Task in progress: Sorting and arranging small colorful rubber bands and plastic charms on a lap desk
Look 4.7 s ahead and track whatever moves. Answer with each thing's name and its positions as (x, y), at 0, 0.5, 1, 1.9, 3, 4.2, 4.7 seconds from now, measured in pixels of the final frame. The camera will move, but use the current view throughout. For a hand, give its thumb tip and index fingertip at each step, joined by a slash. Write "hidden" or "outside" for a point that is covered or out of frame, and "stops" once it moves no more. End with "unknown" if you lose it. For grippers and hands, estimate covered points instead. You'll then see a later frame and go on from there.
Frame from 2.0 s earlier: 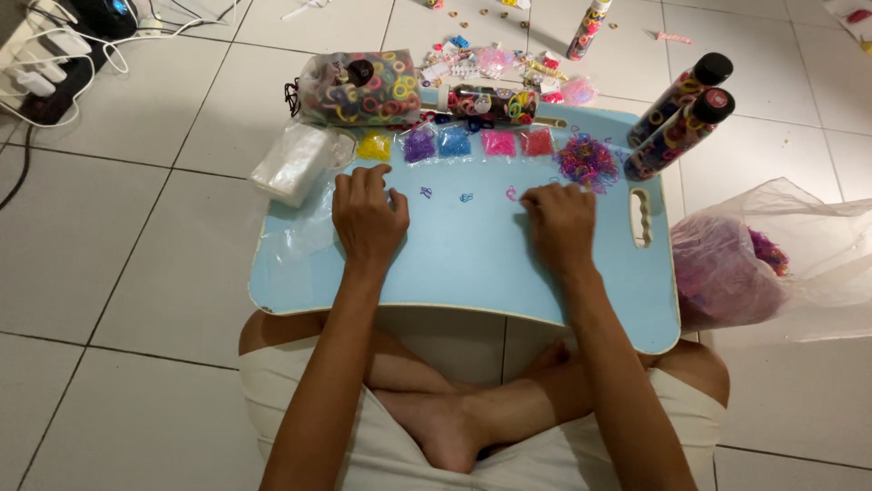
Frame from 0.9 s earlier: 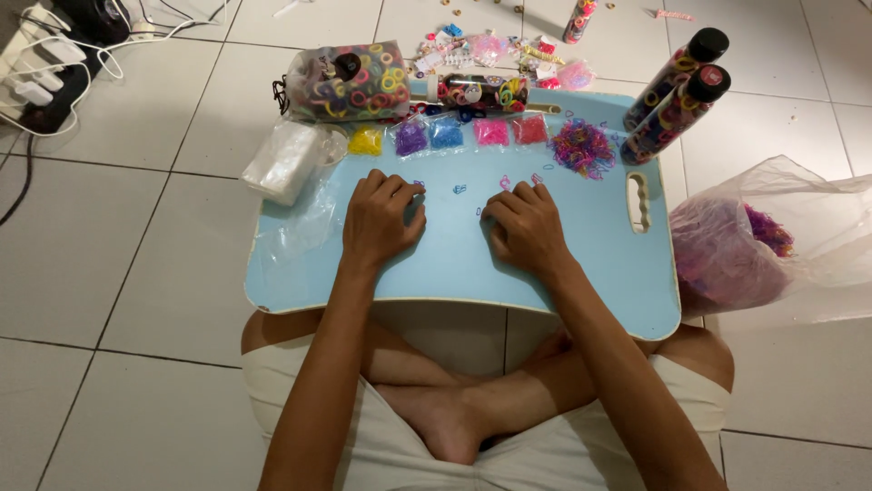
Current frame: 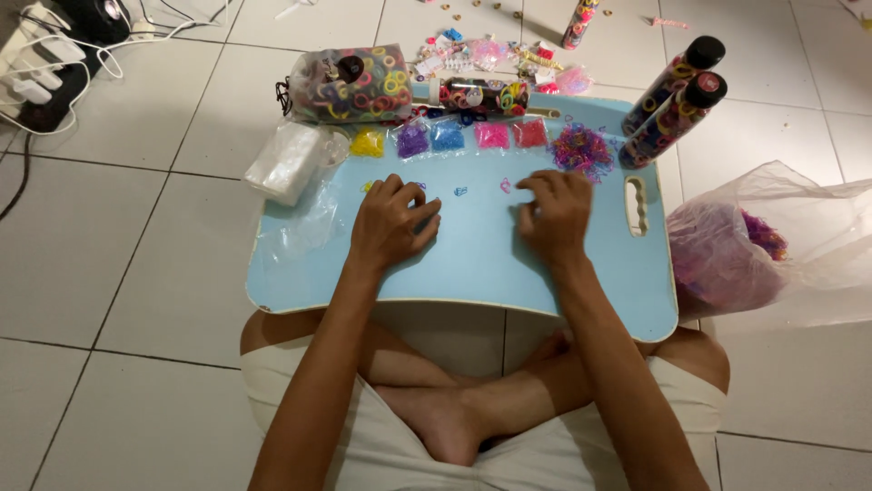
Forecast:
left hand: (437, 213)/(439, 207) (426, 201)/(424, 194) (423, 200)/(422, 191) (422, 203)/(421, 191) (417, 204)/(419, 192) (399, 188)/(389, 153) (400, 191)/(394, 157)
right hand: (533, 202)/(518, 189) (574, 195)/(565, 183) (572, 197)/(564, 185) (560, 196)/(557, 183) (542, 81)/(534, 62) (558, 170)/(562, 173) (546, 172)/(554, 164)

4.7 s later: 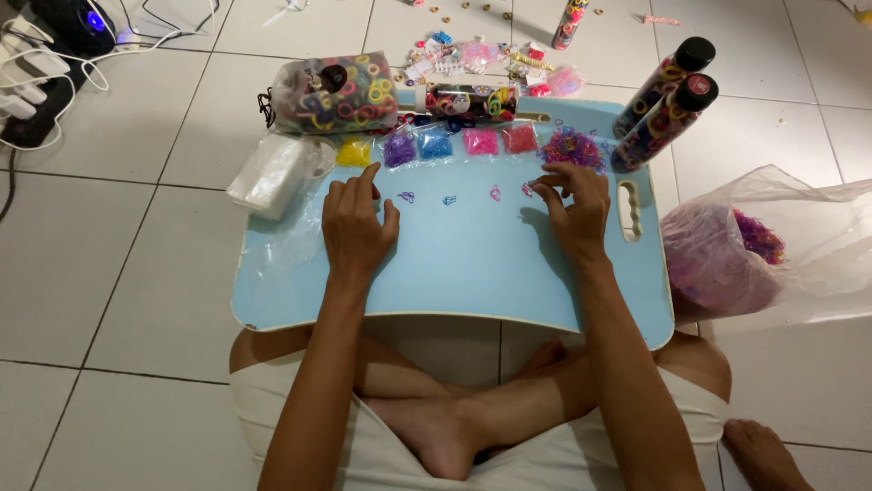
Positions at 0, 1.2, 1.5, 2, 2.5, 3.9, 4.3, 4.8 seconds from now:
small blue rubber band: (530, 185) (454, 207) stops
left hand: (386, 202)/(378, 168) (394, 207)/(394, 190) (397, 212)/(394, 194) (397, 212)/(396, 197) (398, 213)/(397, 199) (404, 212)/(409, 193) (536, 249)/(539, 242) (542, 251)/(534, 250)
right hand: (533, 180)/(541, 171) (462, 218)/(453, 210) (479, 200)/(474, 171) (543, 66)/(531, 56) (569, 110)/(558, 101) (556, 172)/(553, 167) (554, 167)/(555, 159) (558, 173)/(560, 162)

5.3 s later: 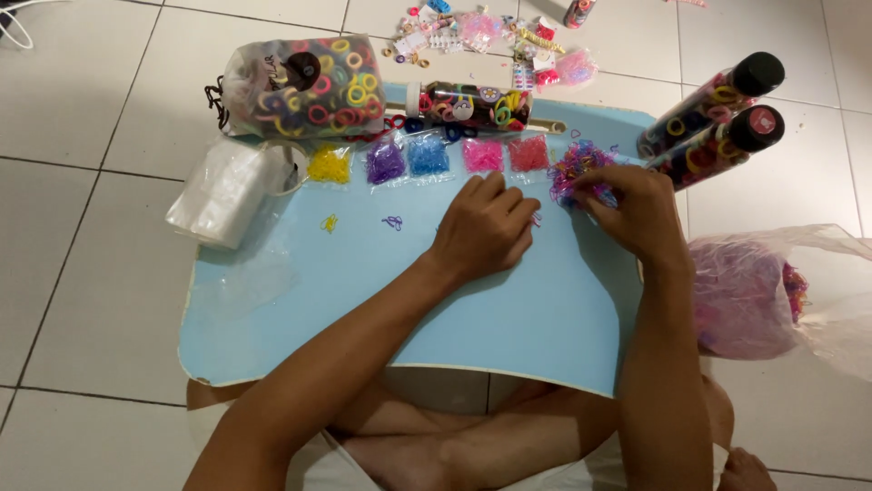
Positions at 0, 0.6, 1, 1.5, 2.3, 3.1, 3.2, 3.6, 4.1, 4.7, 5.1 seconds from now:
small pink rubber band: hidden hidden hidden hidden hidden hidden hidden hidden (576, 203) (540, 216) (500, 217)
left hand: (529, 219)/(528, 210) (523, 217)/(526, 206) (523, 218)/(527, 209) (525, 220)/(530, 211) (523, 224)/(525, 206) (520, 222)/(526, 203) (520, 221)/(526, 200) (501, 172)/(512, 144) (496, 165)/(504, 143) (469, 140)/(475, 111) (480, 154)/(485, 129)
right hand: (573, 195)/(572, 184) (578, 194)/(576, 183) (576, 195)/(575, 185) (576, 194)/(576, 184) (567, 197)/(563, 184) (553, 212)/(553, 202) (561, 208)/(559, 197) (549, 221)/(558, 210) (585, 213)/(580, 205) (542, 220)/(547, 215) (513, 209)/(513, 206)

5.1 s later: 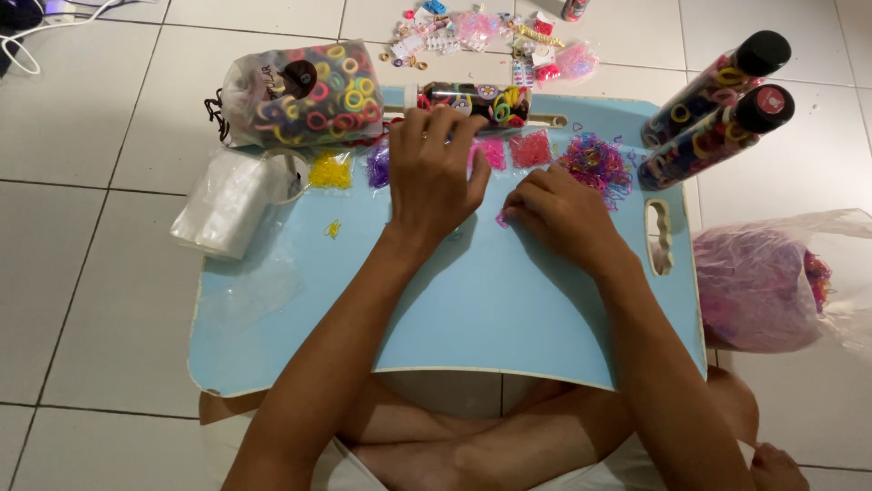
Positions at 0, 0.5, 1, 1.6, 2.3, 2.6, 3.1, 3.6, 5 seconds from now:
left hand: (478, 152)/(482, 128) (515, 236)/(514, 221) (495, 176)/(502, 163) (477, 150)/(483, 128) (524, 187)/(517, 168) (525, 183)/(513, 182) (391, 209)/(381, 215) (385, 223)/(379, 222) (492, 198)/(492, 177)
right hand: (515, 206)/(515, 203) (590, 209)/(587, 213) (560, 207)/(576, 208) (577, 205)/(580, 198) (531, 193)/(534, 189) (526, 178)/(528, 177) (547, 160)/(552, 158) (608, 165)/(594, 161) (587, 159)/(580, 160)

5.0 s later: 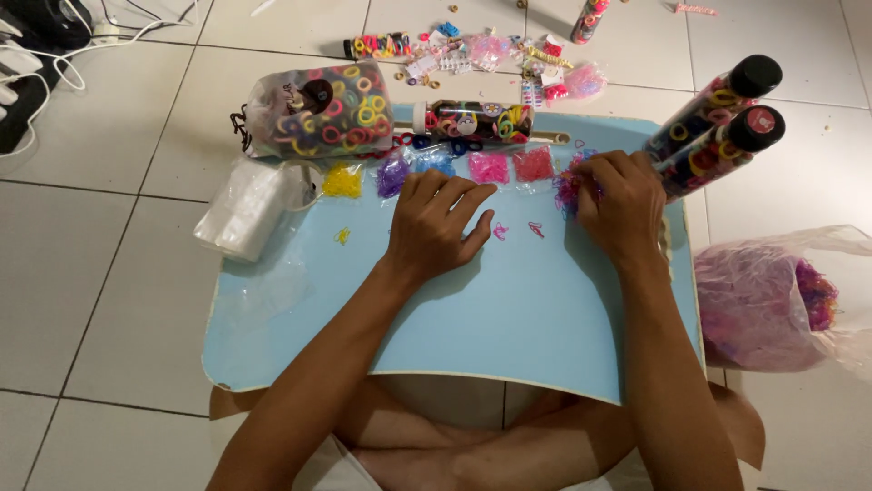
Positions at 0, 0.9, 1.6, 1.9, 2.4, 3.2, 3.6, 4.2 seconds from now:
small blue rubber band: hidden hidden hidden hidden hidden hidden (566, 216) (505, 221)
left hand: (491, 208)/(491, 188) (453, 184)/(459, 164) (404, 148)/(396, 114) (406, 149)/(398, 117) (453, 175)/(460, 155) (429, 162)/(434, 143) (430, 160)/(434, 142) (501, 220)/(494, 212)
right hand: (587, 174)/(579, 174) (563, 207)/(574, 203) (560, 203)/(567, 199) (561, 188)/(561, 187) (532, 209)/(532, 206) (615, 218)/(599, 204) (564, 220)/(578, 224) (510, 221)/(517, 220)

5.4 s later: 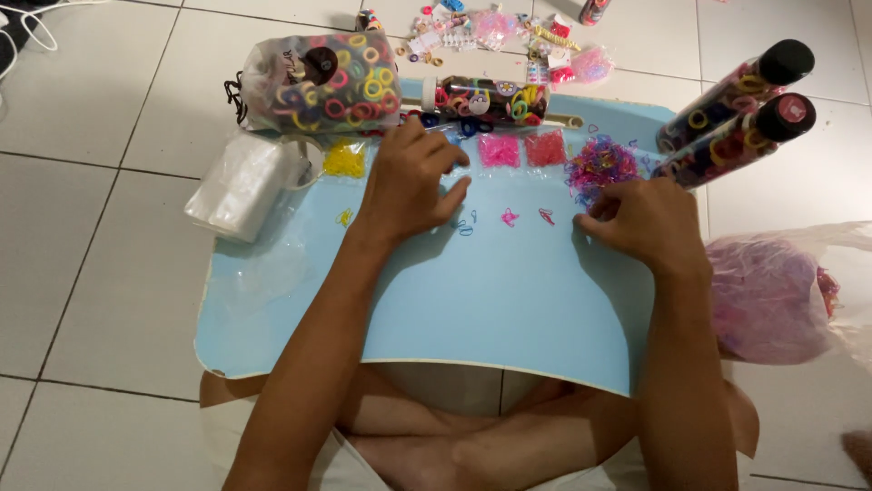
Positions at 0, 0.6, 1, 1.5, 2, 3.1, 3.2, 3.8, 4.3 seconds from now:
left hand: (467, 181)/(461, 164) (418, 115)/(412, 103) (419, 118)/(413, 106) (418, 120)/(414, 111) (421, 124)/(417, 108) (433, 135)/(426, 120) (430, 133)/(426, 119) (493, 192)/(495, 170) (493, 208)/(482, 207)
right hand: (582, 218)/(600, 219) (610, 210)/(613, 208) (587, 216)/(598, 216) (602, 223)/(608, 218) (609, 203)/(610, 198) (597, 219)/(597, 213) (581, 217)/(589, 210) (542, 202)/(544, 200) (548, 190)/(549, 189)

